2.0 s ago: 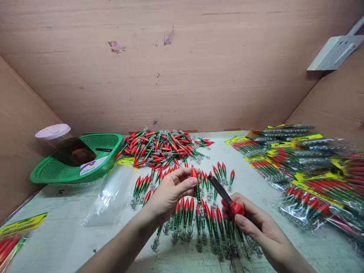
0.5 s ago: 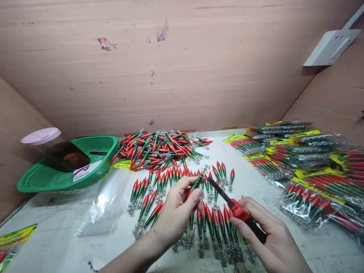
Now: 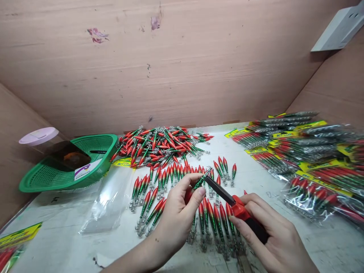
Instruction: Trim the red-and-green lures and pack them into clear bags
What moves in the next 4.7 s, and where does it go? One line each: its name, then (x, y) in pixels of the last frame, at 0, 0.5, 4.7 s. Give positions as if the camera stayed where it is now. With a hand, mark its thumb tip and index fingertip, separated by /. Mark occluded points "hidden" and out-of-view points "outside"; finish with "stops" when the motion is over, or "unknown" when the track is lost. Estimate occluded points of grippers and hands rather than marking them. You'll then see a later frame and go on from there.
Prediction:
left hand: (205, 187)/(205, 179) (201, 189)/(209, 178) (117, 152)/(120, 150)

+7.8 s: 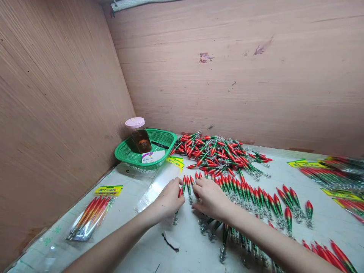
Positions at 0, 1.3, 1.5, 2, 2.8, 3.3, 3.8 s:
red-and-green lure: (179, 202) (197, 222) stops
red-and-green lure: hidden hidden hidden (198, 145) (211, 176) (214, 197) (213, 203)
red-and-green lure: hidden hidden hidden (224, 134) (230, 178) (228, 199) (224, 207)
left hand: (178, 199)/(183, 188) (201, 165)/(201, 160) (200, 164)/(200, 160) (202, 147)/(200, 143) (213, 169)/(213, 161) (215, 189)/(218, 178) (217, 198)/(215, 186)
right hand: (194, 205)/(196, 199) (205, 155)/(205, 153) (192, 154)/(190, 149) (221, 134)/(223, 135) (234, 172)/(230, 172) (234, 189)/(228, 185) (225, 196)/(225, 196)

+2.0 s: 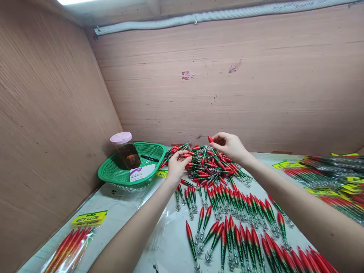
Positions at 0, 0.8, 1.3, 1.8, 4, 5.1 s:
red-and-green lure: (188, 155) (202, 188) (205, 212) (205, 221) (197, 253) (198, 255)
red-and-green lure: (212, 143) (219, 188) (219, 212) (217, 222) (178, 233) (178, 233)
left hand: (192, 157)/(190, 153) (204, 181)/(203, 172) (206, 204)/(208, 191) (208, 214)/(206, 200) (200, 257)/(207, 252) (198, 261)/(206, 261)
right hand: (209, 143)/(211, 144) (223, 183)/(220, 183) (224, 202)/(218, 198) (216, 211)/(217, 211) outside outside

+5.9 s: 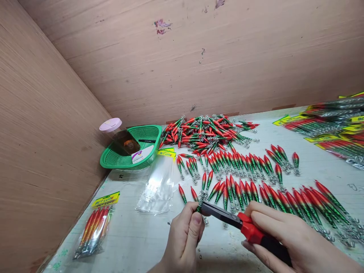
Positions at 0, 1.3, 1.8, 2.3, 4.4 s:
red-and-black pliers: (249, 228) (257, 229) hidden hidden hidden
red-and-green lure: (199, 210) (199, 213) (177, 206) (179, 200) (179, 200)
left hand: (200, 212)/(208, 220) (194, 211)/(203, 223) (168, 201)/(180, 205) (185, 158)/(190, 155) (160, 141)/(156, 142)
right hand: (253, 236)/(254, 244) (258, 243)/(267, 252) unknown

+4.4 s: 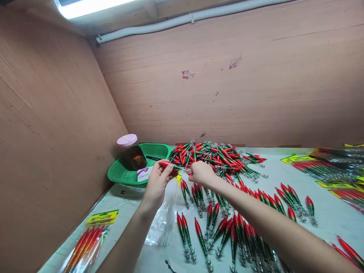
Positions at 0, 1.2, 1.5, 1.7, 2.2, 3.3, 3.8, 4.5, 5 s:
red-and-green lure: (169, 166) (197, 189) (197, 192) (196, 193) (176, 194) (181, 197) stops
red-and-green lure: (189, 174) (216, 197) (214, 201) (213, 202) (194, 230) (193, 239) stops
red-and-green lure: hidden hidden hidden hidden hidden (198, 147) (235, 134) (232, 130) (246, 157)
left hand: (174, 164)/(168, 164) (201, 192)/(203, 182) (204, 195)/(200, 189) (204, 195)/(200, 189) (179, 194)/(178, 183) (195, 177)/(195, 175) (197, 179)/(200, 184) (200, 161)/(198, 160) (209, 163)/(206, 161)
right hand: (185, 172)/(187, 168) (212, 191)/(212, 194) (208, 195)/(208, 195) (206, 193)/(212, 197) (194, 233)/(203, 233) (198, 149)/(197, 149) (232, 131)/(232, 129) (234, 126)/(233, 126) (250, 153)/(249, 154)

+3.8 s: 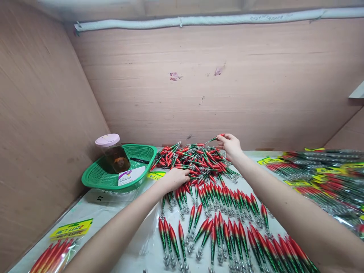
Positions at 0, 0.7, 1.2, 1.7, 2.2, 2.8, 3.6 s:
red-and-green lure: (218, 137) (215, 133) (226, 159) (237, 179) (243, 187) (236, 192) (250, 214)
red-and-green lure: hidden hidden hidden hidden (201, 164) (196, 160) (232, 211)
left hand: (181, 181)/(184, 186) (185, 163)/(183, 162) (193, 165)/(190, 163) (195, 166)/(193, 163) (201, 167)/(200, 164) (198, 152)/(198, 150) (237, 205)/(230, 195)
right hand: (216, 134)/(215, 133) (217, 130)/(216, 130) (229, 156)/(228, 156) (239, 175)/(239, 176) (245, 183)/(241, 182) (238, 183)/(234, 185) (258, 204)/(240, 192)

